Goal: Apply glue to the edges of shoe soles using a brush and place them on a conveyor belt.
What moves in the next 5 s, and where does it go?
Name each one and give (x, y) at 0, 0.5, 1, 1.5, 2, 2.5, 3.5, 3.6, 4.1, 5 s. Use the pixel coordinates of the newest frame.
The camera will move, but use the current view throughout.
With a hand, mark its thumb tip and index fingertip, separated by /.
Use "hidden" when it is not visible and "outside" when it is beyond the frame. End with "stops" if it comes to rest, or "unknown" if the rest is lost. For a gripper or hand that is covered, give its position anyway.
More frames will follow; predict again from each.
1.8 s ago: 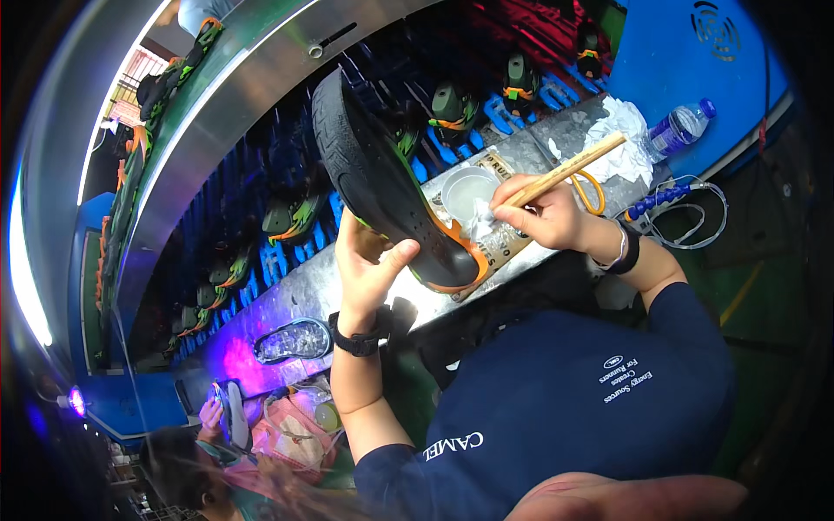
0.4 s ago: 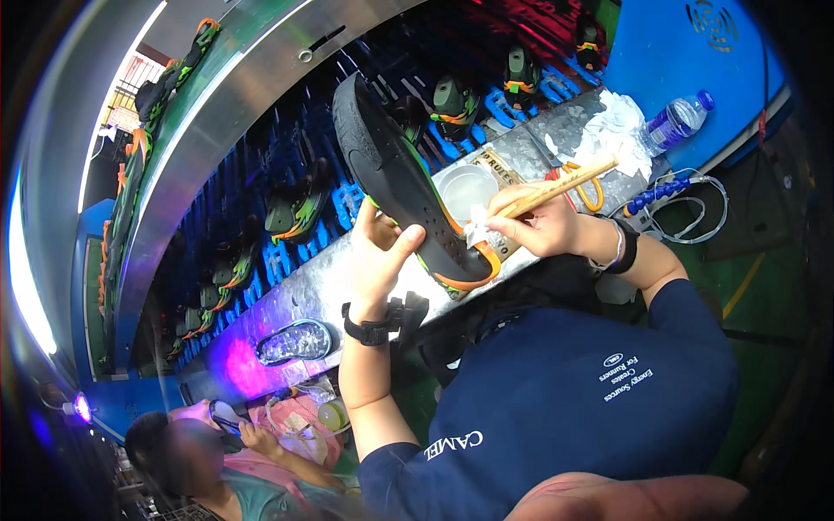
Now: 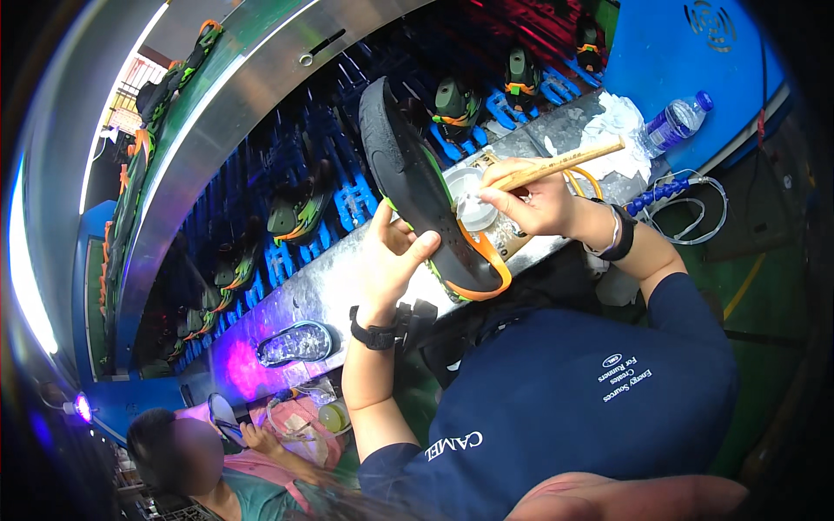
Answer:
wooden-handled glue brush: (545, 169) (543, 126) (636, 144) (744, 213) (685, 171) (688, 170) (654, 170) (634, 160) (503, 159) (513, 168)
black sole with orange-green trim: (425, 195) (444, 201) (468, 174) outside outside outside hidden hidden hidden hidden
black sole with orange-green trim: hidden hidden hidden hidden (174, 65) (192, 51) (203, 39) (196, 65) (367, 315) (412, 307)
left hand: (436, 236)/(412, 190) (454, 245)/(433, 193) (469, 203)/(450, 168) outside (175, 90)/(172, 100) (207, 59)/(192, 66) (206, 32)/(210, 39) (182, 49)/(203, 47) (341, 285)/(390, 277) (396, 269)/(428, 261)
right hand: (489, 196)/(488, 192) (488, 148)/(484, 143) (572, 157)/(573, 152) (723, 194)/(718, 183) (665, 163)/(660, 157) (672, 160)/(667, 156) (610, 169)/(608, 164) (595, 169)/(594, 164) (475, 182)/(478, 180) (469, 200)/(465, 193)

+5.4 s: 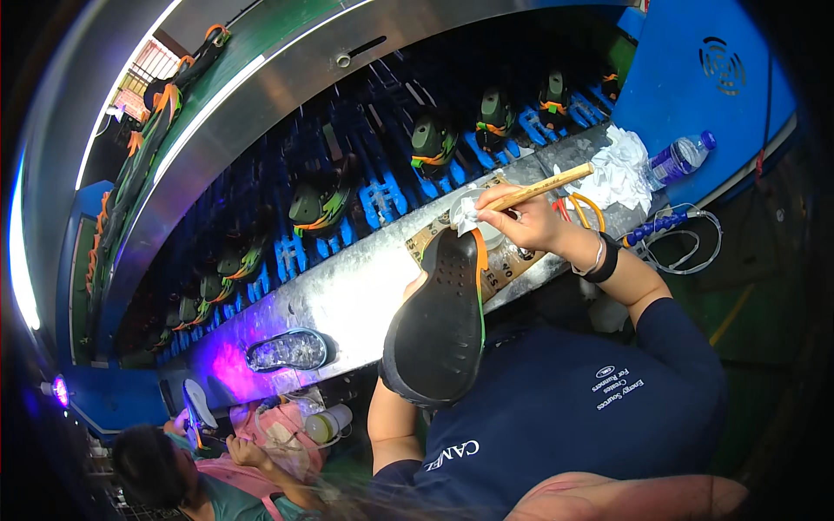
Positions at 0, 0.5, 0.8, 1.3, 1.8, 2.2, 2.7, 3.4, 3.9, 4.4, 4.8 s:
wooden-handled glue brush: (529, 193) (537, 202) (548, 183) (541, 190) (550, 218) (561, 240) (560, 187) (675, 198) (676, 195) (655, 191) (645, 188)
black sole with orange-green trim: (438, 317) (454, 309) (457, 312) (458, 305) (455, 296) (449, 285) (457, 292) (334, 109) outside stops
black sole with orange-green trim: hidden hidden hidden hidden hidden hidden hidden hidden hidden (147, 144) (119, 125)
left hand: (428, 275)/(457, 270) (428, 269)/(450, 257) (430, 272)/(447, 252) (433, 265)/(442, 236) (431, 255)/(430, 218) (422, 250)/(414, 209) (433, 258)/(426, 212) (279, 202)/(165, 138) (291, 19)/(276, 12) (141, 178)/(113, 194) (98, 150)/(59, 161)
right hand: (486, 217)/(482, 210) (496, 236)/(495, 234) (503, 207)/(502, 204) (496, 211)/(496, 209) (500, 251)/(500, 251) (510, 281)/(509, 279) (502, 201)/(503, 202) (639, 193)/(634, 190) (644, 191)/(640, 189) (626, 187)/(620, 188) (614, 186)/(611, 187)

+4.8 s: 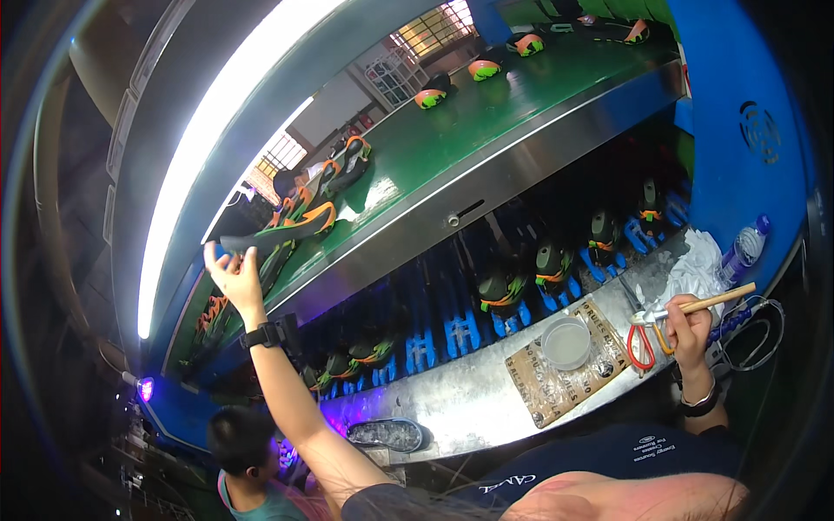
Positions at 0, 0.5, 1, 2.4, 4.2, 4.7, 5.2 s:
wooden-handled glue brush: (698, 303) (701, 312) (704, 316) (608, 311) (616, 336) (613, 357) (616, 347)
black sole with orange-green trim: (276, 234) (288, 221) (287, 225) (458, 372) (459, 359) (459, 374) (493, 340)
left hand: (257, 250)/(216, 244) (276, 236)/(274, 241) (286, 220)/(265, 232) (460, 399)/(455, 367) (503, 405)/(506, 396) (511, 403)/(504, 382) (504, 376)/(489, 336)
right hand: (672, 308)/(670, 308) (673, 316)/(670, 315) (677, 320)/(674, 320) (578, 335)/(579, 335) (573, 357)/(574, 355) (572, 381)/(571, 380) (567, 371)/(565, 366)

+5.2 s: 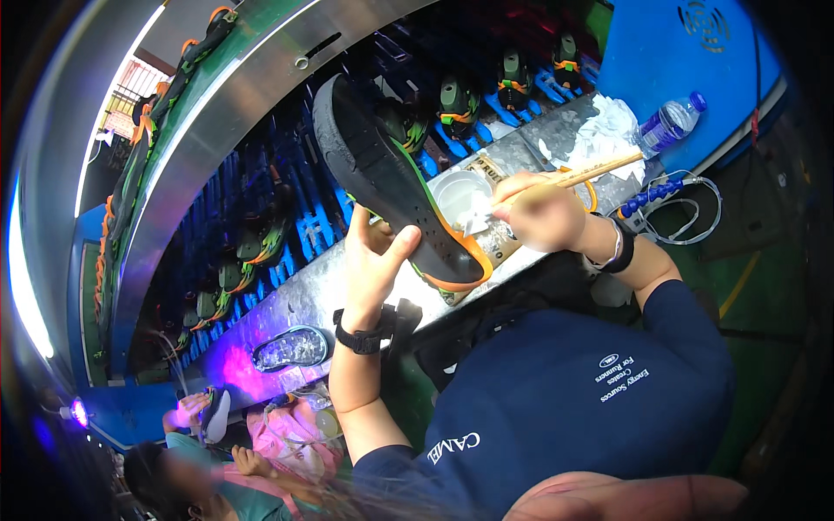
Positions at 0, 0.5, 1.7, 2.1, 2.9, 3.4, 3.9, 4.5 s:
wooden-handled glue brush: (560, 184) (535, 166) (731, 205) (714, 191) (671, 151) (686, 174) (506, 165) (504, 163)
black sole with orange-green trim: (394, 185) (410, 195) outside outside outside outside hidden hidden
black sole with orange-green trim: hidden hidden hidden hidden (188, 33) (171, 55) (325, 318) (361, 312)
left hand: (417, 229)/(387, 182) (429, 239)/(400, 190) outside outside (186, 45)/(169, 73) (174, 46)/(176, 50) (307, 310)/(320, 257) (317, 299)/(346, 272)
right hand: (499, 217)/(496, 209) (478, 196)/(477, 194) (685, 185)/(683, 176) (684, 173)/(680, 167) (644, 142)/(640, 139) (636, 166)/(634, 163) (479, 189)/(481, 186) (475, 192)/(480, 191)

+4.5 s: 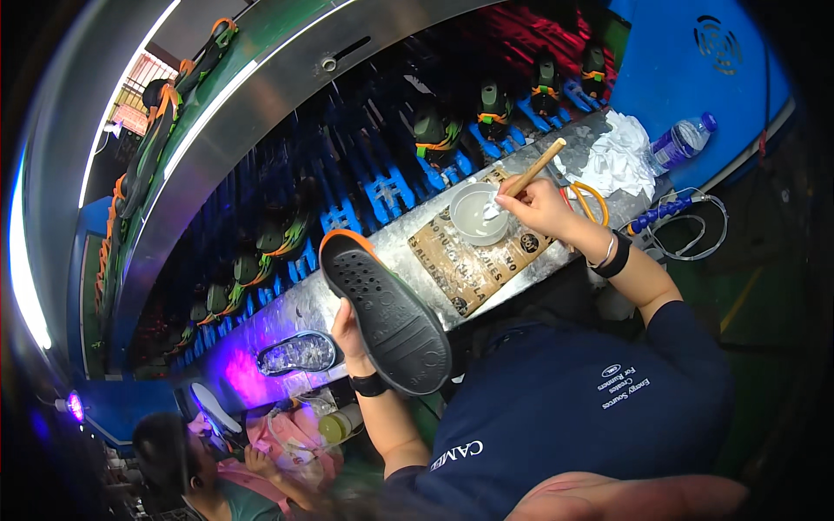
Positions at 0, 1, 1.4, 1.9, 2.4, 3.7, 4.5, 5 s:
wooden-handled glue brush: (528, 176) (528, 191) (532, 200) (545, 199) (540, 210) (676, 196) (661, 178) (651, 175)
black sole with orange-green trim: (384, 313) (445, 323) (453, 315) (454, 312) (457, 302) (190, 113) outside outside
black sole with orange-green trim: hidden hidden hidden hidden hidden hidden (151, 95) (217, 31)
left hand: (341, 299)/(371, 274) (425, 274)/(458, 269) (425, 267)/(449, 258) (431, 271)/(436, 239) (437, 261)/(431, 224) (194, 196)/(112, 199) (185, 59)/(166, 66) (174, 69)/(175, 62)
right hand: (500, 202)/(504, 202) (487, 216)/(484, 210) (494, 232)/(496, 229) (501, 226)/(502, 226) (494, 236)/(493, 232) (632, 201)/(625, 203) (637, 178)/(633, 182) (622, 172)/(618, 175)

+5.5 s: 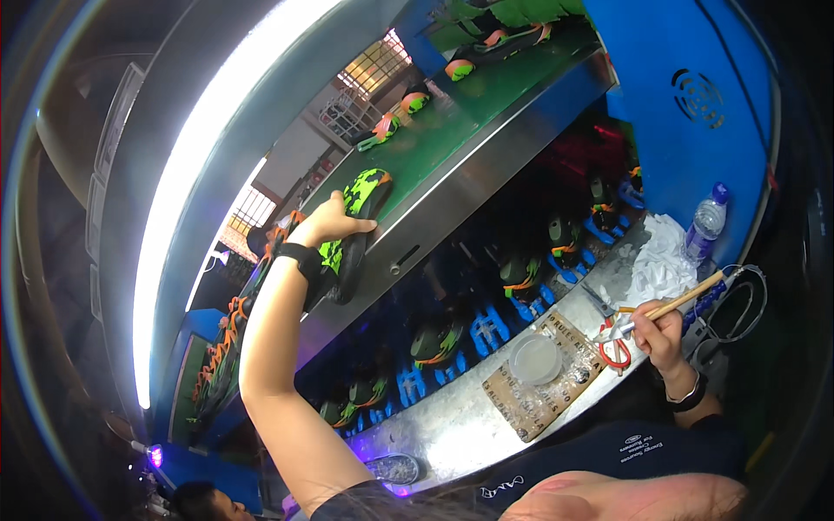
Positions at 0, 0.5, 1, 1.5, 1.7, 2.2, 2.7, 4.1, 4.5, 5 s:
wooden-handled glue brush: (667, 307) (590, 303) (561, 316) (570, 313) (565, 326) (550, 333) (555, 340) (558, 338) (556, 340) (559, 365)
black sole with orange-green trim: (354, 232) (410, 372) (451, 440) (463, 436) (475, 436) (483, 443) (488, 439) (490, 432) (490, 430) (486, 422)
left hand: (373, 223)/(339, 195) (374, 356)/(418, 349) (446, 423)/(479, 422) (450, 414)/(485, 410) (459, 408)/(494, 404) (468, 403)/(500, 397) (465, 408)/(490, 396) (472, 405)/(481, 375) (469, 404)/(478, 375) (465, 401)/(463, 365)
right hand: (639, 316)/(636, 318) (560, 327)/(562, 325) (543, 338)/(548, 335) (545, 339)/(547, 337) (530, 355)/(531, 352) (517, 360)/(514, 355) (526, 367)/(527, 364) (524, 360)/(525, 358) (522, 363)/(522, 362) (521, 391)/(522, 390)

